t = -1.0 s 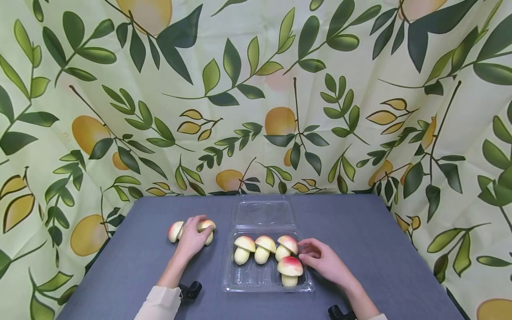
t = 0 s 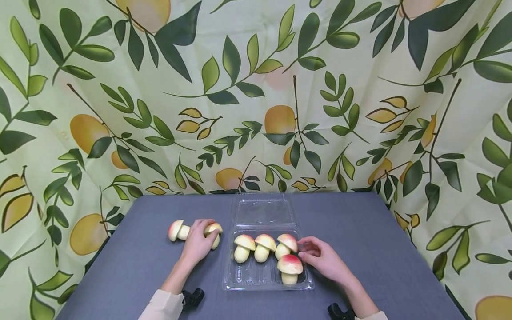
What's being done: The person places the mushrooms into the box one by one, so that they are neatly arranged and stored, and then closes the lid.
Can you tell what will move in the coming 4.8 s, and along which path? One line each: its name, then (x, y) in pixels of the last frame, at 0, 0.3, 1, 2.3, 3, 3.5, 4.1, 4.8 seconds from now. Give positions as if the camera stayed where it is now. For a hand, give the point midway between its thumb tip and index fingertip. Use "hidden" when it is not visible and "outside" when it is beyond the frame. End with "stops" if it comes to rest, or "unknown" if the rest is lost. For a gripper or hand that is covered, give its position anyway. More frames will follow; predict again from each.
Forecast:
toy mushroom with red cap: (213, 235) (214, 235) (218, 233) (248, 253) (262, 262) (266, 268) (266, 269) (265, 272)
left hand: (217, 228) (218, 229) (223, 228) (255, 249) (269, 258) (271, 265) (270, 269) (261, 262)

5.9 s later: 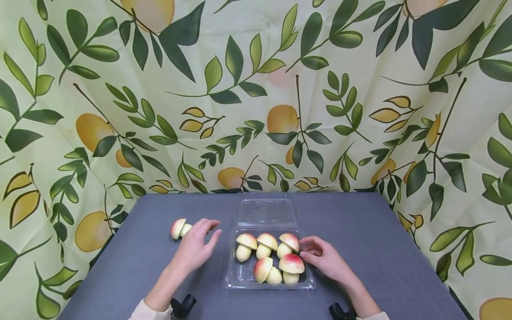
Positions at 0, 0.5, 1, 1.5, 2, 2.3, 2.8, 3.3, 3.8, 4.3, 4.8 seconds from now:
toy mushroom with red cap: (181, 228) (181, 228) (181, 228) (184, 229) (185, 230) (190, 230) (200, 230) (209, 229) (219, 231) (233, 241) (243, 259)
left hand: (220, 231) (196, 222) (182, 222) (178, 224) (182, 224) (189, 225) (202, 224) (213, 223) (224, 226) (239, 238) (250, 257)

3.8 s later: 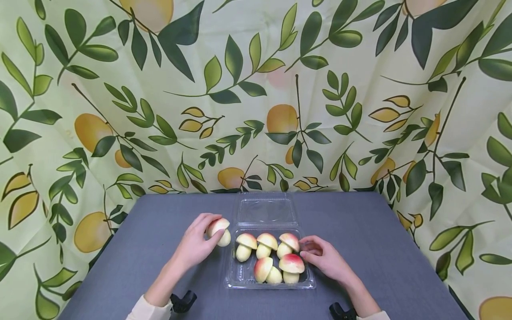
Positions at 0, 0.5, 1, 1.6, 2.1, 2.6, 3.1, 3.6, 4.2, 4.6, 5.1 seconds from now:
toy mushroom with red cap: (219, 231) (233, 241) (244, 259) (246, 268) stops
left hand: (224, 226) (239, 238) (250, 257) (253, 271) (252, 262) (243, 247) (238, 234) (236, 221) (235, 216) stops
right hand: (303, 250) (303, 251) (302, 251) (302, 251) (304, 247) (307, 239) (308, 229) (309, 216) (306, 212) (303, 217) (302, 215)

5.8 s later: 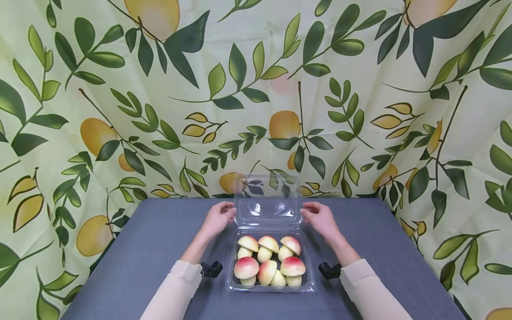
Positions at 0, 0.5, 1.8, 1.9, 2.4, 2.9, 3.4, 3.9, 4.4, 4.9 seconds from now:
clear plastic clamshell box: (269, 239) (269, 234) (269, 247) stops
left hand: (236, 209) (236, 203) (231, 226) (232, 228) (233, 242) (235, 246) stops
right hand: (306, 209) (306, 203) (312, 225) (312, 228) (309, 241) (308, 244) (308, 245) (311, 257) (310, 263) (309, 263)

